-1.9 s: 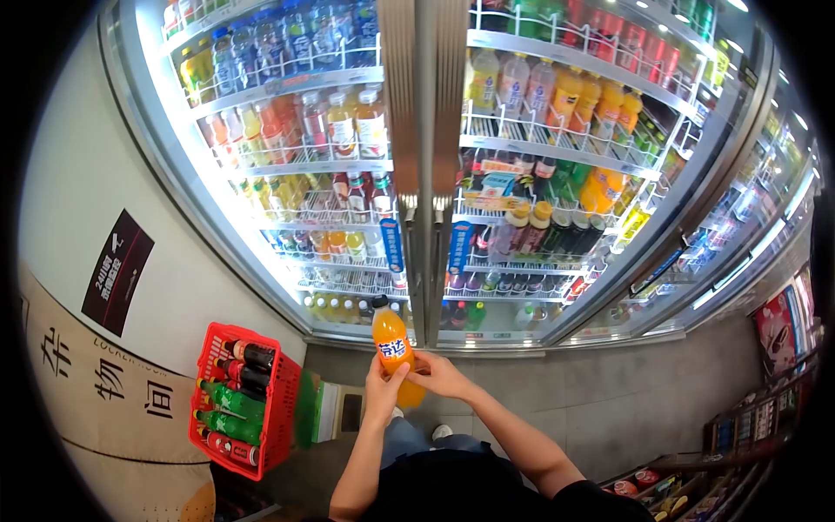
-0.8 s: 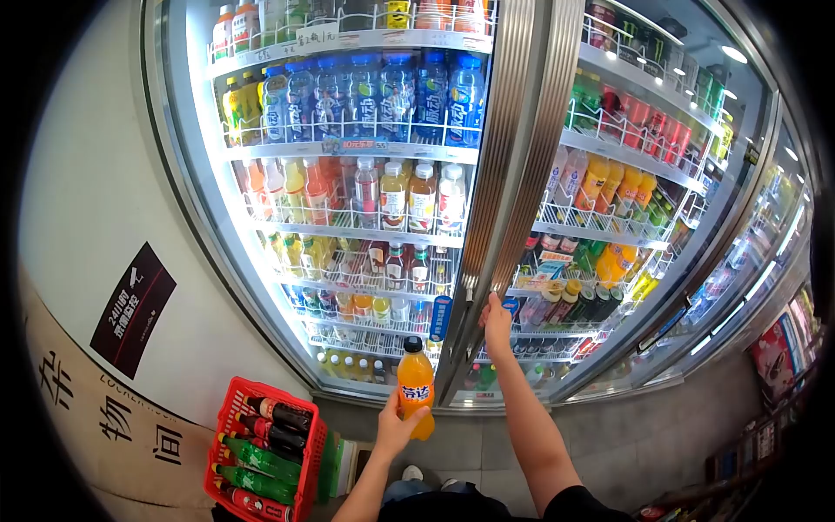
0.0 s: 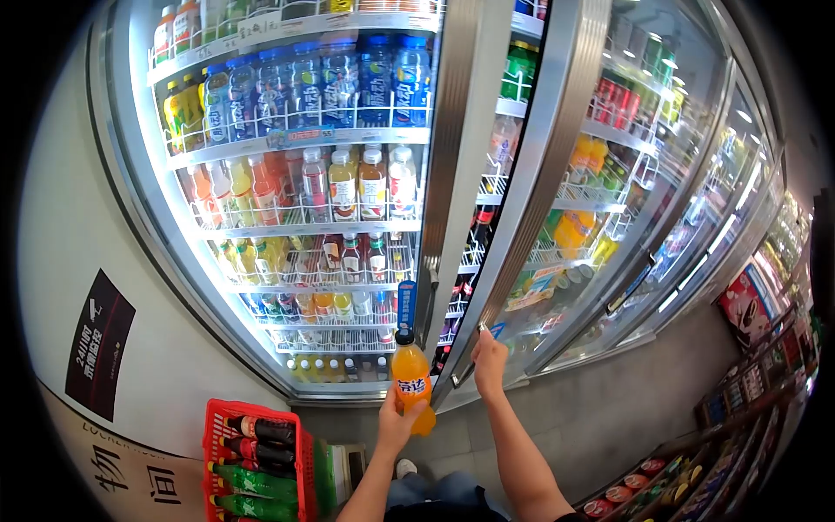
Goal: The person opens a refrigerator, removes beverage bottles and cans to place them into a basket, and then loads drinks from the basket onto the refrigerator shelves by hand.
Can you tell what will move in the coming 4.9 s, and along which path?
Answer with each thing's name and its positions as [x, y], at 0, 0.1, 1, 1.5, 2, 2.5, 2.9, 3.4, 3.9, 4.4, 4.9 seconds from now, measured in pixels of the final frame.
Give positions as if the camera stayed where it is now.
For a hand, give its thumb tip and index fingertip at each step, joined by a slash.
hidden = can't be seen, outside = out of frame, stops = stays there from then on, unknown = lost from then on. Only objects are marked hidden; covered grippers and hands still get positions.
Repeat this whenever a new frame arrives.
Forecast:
orange Fanta bottle: [412, 382] [422, 388] [523, 436] [573, 454] [555, 344] [566, 319] [582, 316] [603, 272] [610, 244] [611, 237] [607, 232]
glass refrigerator door: [581, 222] [588, 223] [635, 324] [672, 343] stops
right hand: [486, 330]/[478, 356] [492, 342]/[484, 367] [596, 466]/[630, 461] [576, 464]/[582, 453] [558, 355]/[551, 346] [567, 332]/[561, 326] [582, 328]/[580, 324] [602, 285]/[607, 280] [608, 258]/[616, 250] [604, 246]/[615, 239] [598, 240]/[606, 236]

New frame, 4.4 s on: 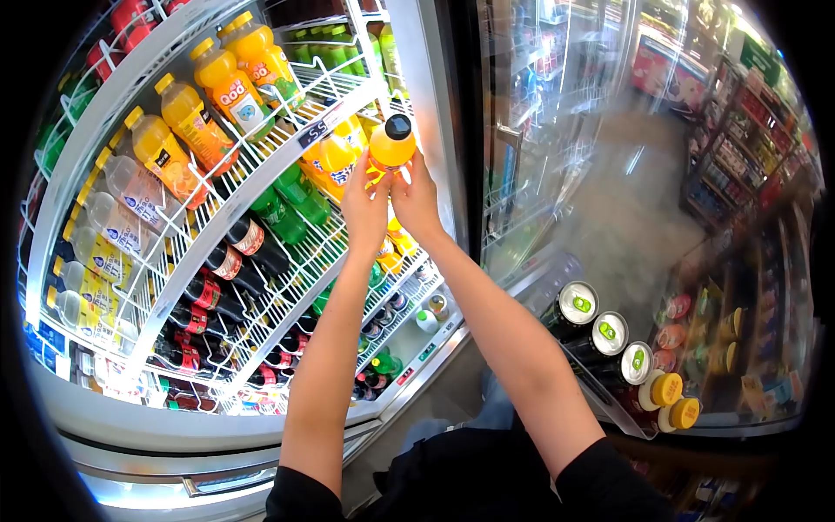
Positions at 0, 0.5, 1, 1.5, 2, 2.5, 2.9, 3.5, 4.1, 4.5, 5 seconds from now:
orange Fanta bottle: [390, 153] [383, 146] [374, 144] [370, 145] [356, 152] stops
left hand: [389, 176]/[368, 152] [381, 168]/[367, 150] [381, 160]/[367, 156] [390, 170]/[370, 169] [373, 273]/[368, 255] [339, 429]/[344, 399] [308, 498]/[317, 467] outside outside unknown
right hand: [393, 177]/[407, 145] [380, 170]/[393, 148] [377, 174]/[391, 153] [385, 173]/[387, 162] [373, 270]/[384, 242] [353, 427]/[353, 399] [336, 497]/[327, 469] outside outside outside unknown

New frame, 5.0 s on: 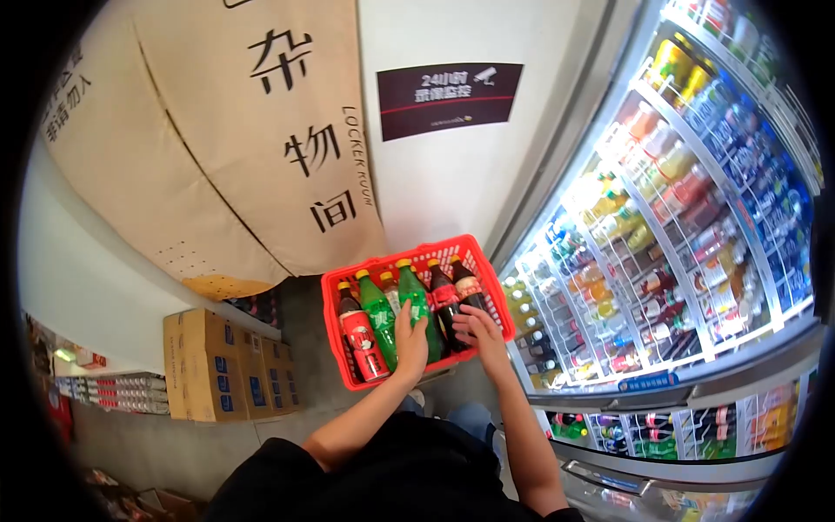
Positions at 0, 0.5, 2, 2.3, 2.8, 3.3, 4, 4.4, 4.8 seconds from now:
glass refrigerator door: [646, 496] [646, 496] [646, 496] [646, 496] [646, 496] [646, 496] [727, 472] [714, 489] [667, 516]
green Sprite bottle: [416, 308] [417, 309] [560, 410] [543, 459] [551, 464] [594, 429] [583, 417] [588, 425] [577, 461]
left hand: [422, 320]/[410, 302] [415, 321]/[408, 317] [561, 449]/[565, 422] [547, 492]/[554, 476] [551, 497]/[561, 478] [592, 469]/[603, 443] [583, 446]/[595, 422] [589, 448]/[599, 428] [570, 490]/[586, 468]
right hand: [474, 318]/[464, 309] [415, 335]/[429, 308] [550, 453]/[580, 434] [536, 496]/[565, 480] [544, 506]/[572, 486] [667, 444]/[670, 439] [688, 420]/[665, 426] [656, 459]/[637, 470] [617, 510]/[612, 513]

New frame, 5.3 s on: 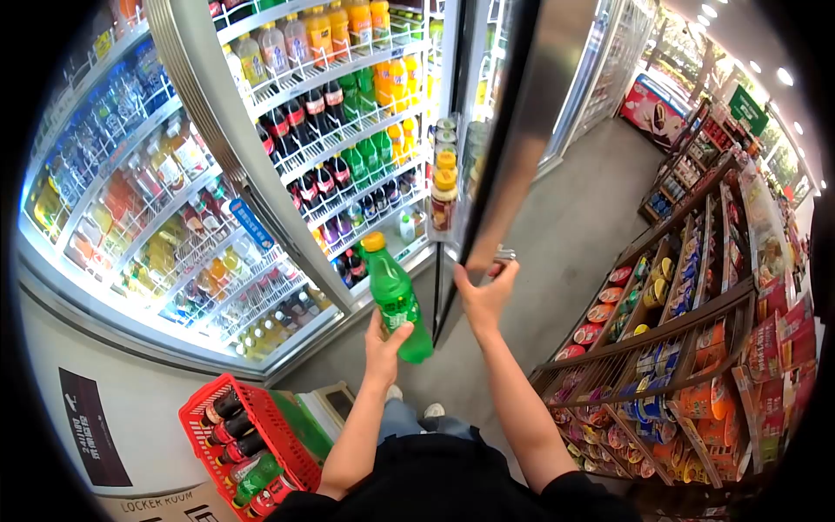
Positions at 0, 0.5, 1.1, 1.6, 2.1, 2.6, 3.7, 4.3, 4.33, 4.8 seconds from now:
glass refrigerator door: [502, 150] [562, 145] stops
green Sprite bottle: [398, 300] [412, 297] [363, 214] [386, 181] [372, 143] [373, 102] [360, 93] stops
left hand: [408, 324]/[394, 298] [413, 313]/[410, 296] [354, 217]/[358, 214] [378, 182]/[381, 182] [371, 151]/[365, 145] [375, 111]/[369, 103] [364, 99]/[353, 93] [360, 103]/[347, 95] [361, 104]/[347, 96] [362, 121]/[346, 115]
right hand: [458, 266]/[497, 260] [473, 288]/[482, 269] [369, 220]/[368, 213] [388, 185]/[389, 179] [379, 151]/[383, 135] [380, 110]/[386, 91] [365, 104]/[374, 88] [365, 109]/[372, 90] [365, 109]/[373, 90] [370, 125]/[377, 111]

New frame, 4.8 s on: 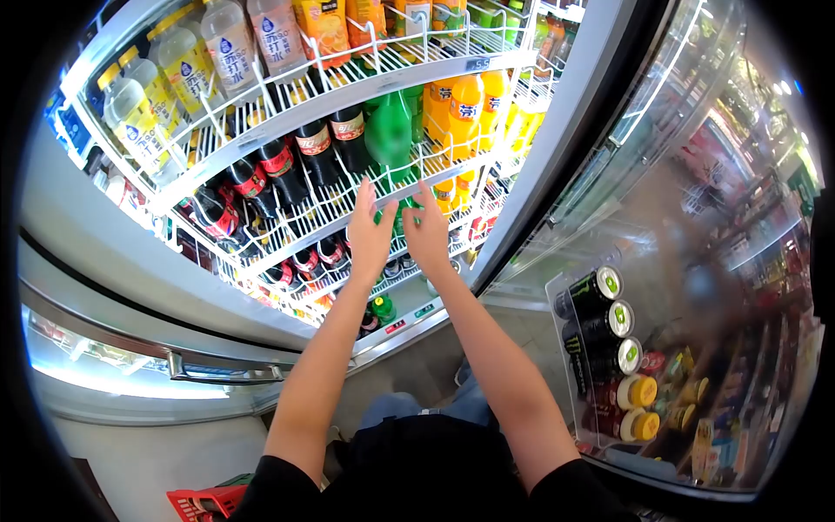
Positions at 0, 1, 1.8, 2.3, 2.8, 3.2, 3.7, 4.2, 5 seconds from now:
left hand: [394, 203]/[365, 180] [380, 461]/[363, 423] outside outside outside unknown
right hand: [408, 209]/[425, 181] [468, 458]/[450, 435] outside/[238, 511] [201, 518]/[194, 500] outside outside outside outside outside

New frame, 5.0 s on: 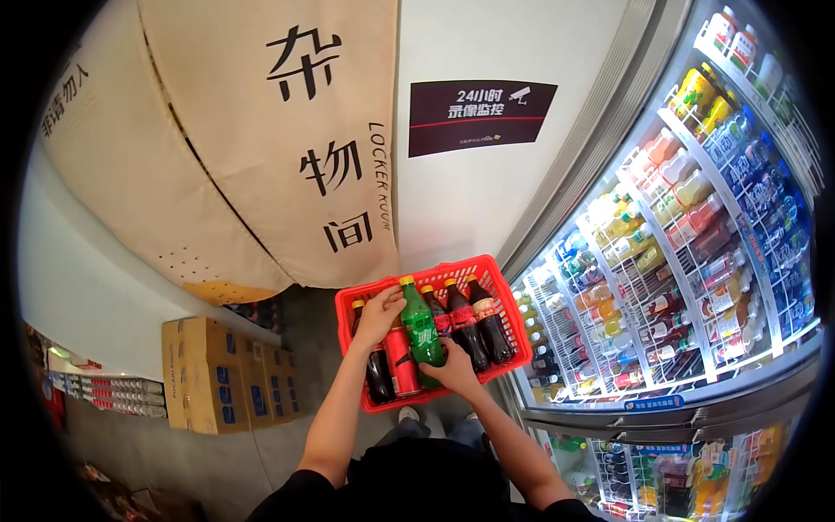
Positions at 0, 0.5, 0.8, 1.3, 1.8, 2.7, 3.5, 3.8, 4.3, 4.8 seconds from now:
green Sprite bottle: [423, 331] [440, 325] [446, 327] [505, 363] [567, 454] [620, 459] [603, 453] [608, 451] [586, 495] outside
left hand: [402, 302]/[399, 287] [425, 307]/[420, 289] [448, 336]/[433, 302] [515, 396]/[517, 366] [566, 490]/[577, 463] [612, 490]/[626, 465] [592, 477]/[608, 454] [597, 474]/[612, 452] [569, 521]/[589, 498] outside
right hand: [421, 367]/[440, 339] [435, 359]/[458, 334] [438, 368]/[461, 341] [507, 410]/[520, 379] [554, 494]/[575, 470] [663, 471]/[667, 460] [691, 448]/[674, 443] [676, 468]/[656, 466] [643, 515]/[622, 511] outside

